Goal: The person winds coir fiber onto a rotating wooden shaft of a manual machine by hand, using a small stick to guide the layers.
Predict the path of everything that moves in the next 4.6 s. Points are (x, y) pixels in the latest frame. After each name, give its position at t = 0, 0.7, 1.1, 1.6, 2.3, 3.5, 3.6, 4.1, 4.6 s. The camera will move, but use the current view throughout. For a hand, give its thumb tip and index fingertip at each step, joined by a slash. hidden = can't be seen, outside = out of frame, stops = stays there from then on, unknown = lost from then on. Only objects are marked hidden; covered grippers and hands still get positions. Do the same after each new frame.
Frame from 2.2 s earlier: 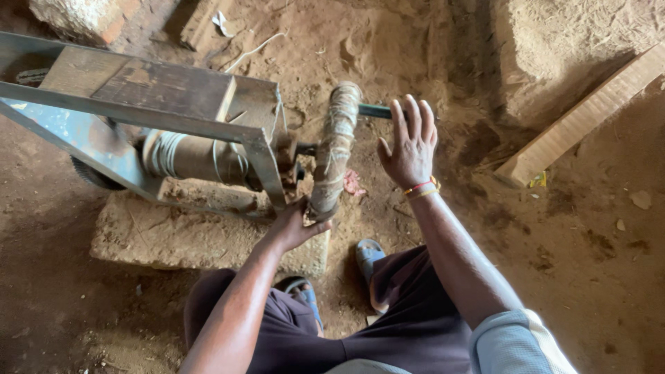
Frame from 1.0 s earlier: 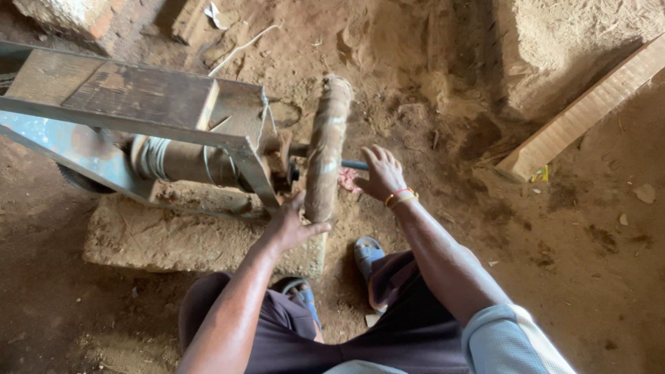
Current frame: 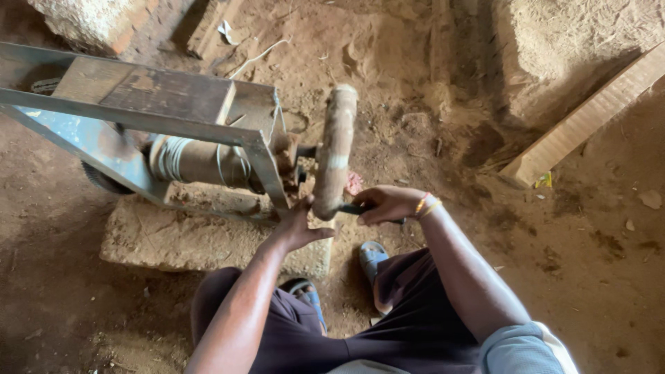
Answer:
left hand: (336, 235)/(318, 193) (335, 227)/(318, 193) (333, 226)/(320, 197) (334, 229)/(314, 194) (326, 222)/(329, 198) (332, 227)/(324, 201) (332, 224)/(326, 204) (338, 232)/(316, 178) (338, 228)/(328, 200)
right hand: (361, 222)/(355, 215) (405, 154)/(399, 146) (409, 150)/(396, 145) (383, 167)/(381, 153) (347, 225)/(342, 193) (343, 212)/(343, 173) (343, 226)/(334, 185) (336, 223)/(329, 201) (339, 203)/(335, 186)

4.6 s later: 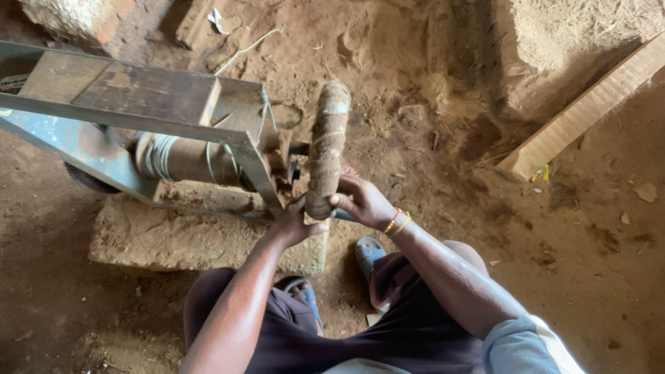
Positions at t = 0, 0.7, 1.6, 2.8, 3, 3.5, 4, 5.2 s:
left hand: (331, 227)/(321, 198) (318, 205)/(324, 193) (311, 209)/(322, 196) (326, 226)/(317, 193) stops
right hand: (330, 202)/(327, 184) (309, 230)/(312, 187) (319, 197)/(318, 170) (316, 138)/(313, 126) (316, 135)/(314, 124) (320, 125)/(317, 117) (320, 117)/(318, 112) (338, 103)/(334, 95)

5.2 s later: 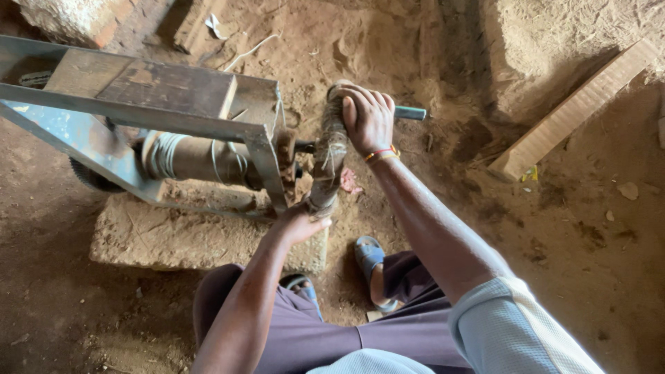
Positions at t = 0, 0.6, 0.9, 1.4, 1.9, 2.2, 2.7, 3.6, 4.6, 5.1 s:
left hand: (331, 222)/(326, 203) (332, 223)/(326, 203) (331, 223)/(324, 204) (331, 223)/(324, 202) (331, 222)/(325, 202) (331, 223)/(324, 203) (326, 219)/(321, 205) (329, 226)/(318, 193) (332, 227)/(325, 200) (335, 231)/(311, 183)
right hand: (346, 99)/(341, 92) (349, 101)/(345, 92) (349, 101)/(345, 91) (348, 102)/(344, 92) (348, 103)/(345, 92) (349, 102)/(346, 92) (349, 105)/(346, 90) (344, 183)/(344, 150) (332, 226)/(325, 180) (328, 223)/(317, 188)

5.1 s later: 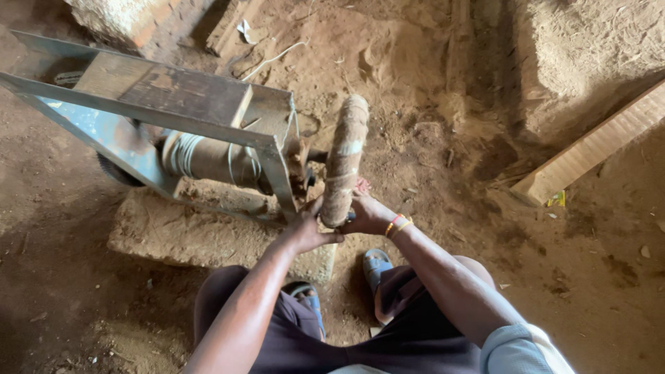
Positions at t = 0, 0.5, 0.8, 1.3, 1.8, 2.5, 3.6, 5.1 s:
left hand: (344, 240)/(323, 190) (342, 228)/(328, 199) (339, 225)/(330, 199) (328, 202)/(332, 192) (340, 218)/(335, 197) (343, 231)/(324, 190) (340, 234)/(329, 208) (343, 226)/(333, 197)
right hand: (337, 232)/(329, 196) (343, 222)/(342, 186) (339, 222)/(348, 174) (341, 222)/(355, 173) (344, 212)/(351, 172) (360, 166)/(365, 145) (361, 162)/(363, 133) (338, 231)/(331, 193)

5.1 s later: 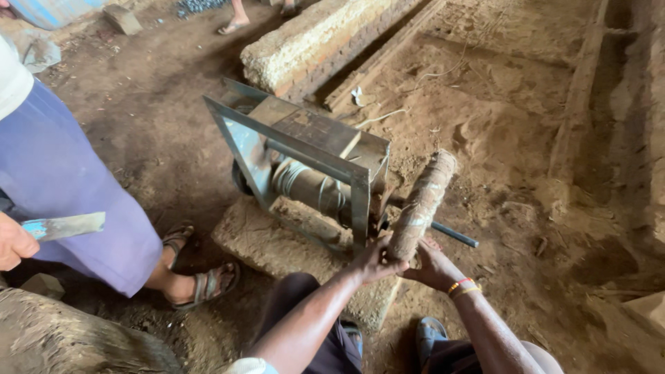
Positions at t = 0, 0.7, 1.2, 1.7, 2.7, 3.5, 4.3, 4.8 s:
left hand: (405, 269)/(401, 242) (412, 282)/(412, 249) (413, 278)/(402, 248) (414, 264)/(404, 248) (396, 247)/(404, 241) (409, 269)/(410, 251) (407, 266)/(404, 244) (407, 258)/(404, 242)
right hand: (399, 274)/(401, 236) (420, 254)/(422, 231) (431, 245)/(454, 211) (406, 263)/(429, 225) (400, 255)/(417, 220) (421, 207)/(450, 169) (433, 180)/(444, 168) (429, 180)/(441, 166)

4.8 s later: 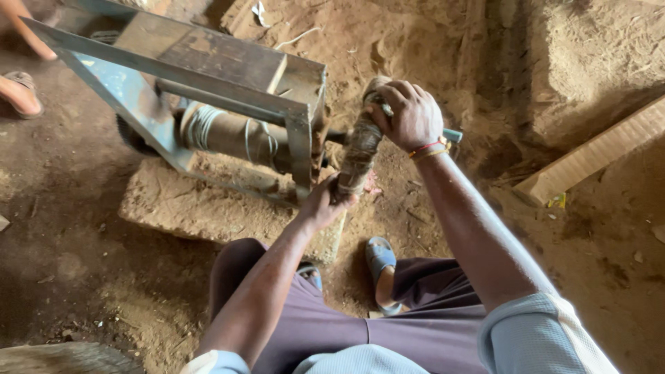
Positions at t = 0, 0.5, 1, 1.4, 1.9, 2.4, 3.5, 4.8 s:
left hand: (356, 196)/(349, 180) (359, 204)/(357, 184) (360, 212)/(357, 190) (359, 215)/(343, 184) (358, 208)/(349, 183) (342, 191)/(339, 170) (349, 197)/(350, 185) (344, 194)/(346, 170)
right hand: (369, 107)/(380, 89) (364, 125)/(377, 88) (386, 107)/(390, 82) (388, 139)/(392, 114) (364, 218)/(368, 173) (349, 214)/(351, 180) (338, 231)/(340, 189) (348, 189)/(358, 146)

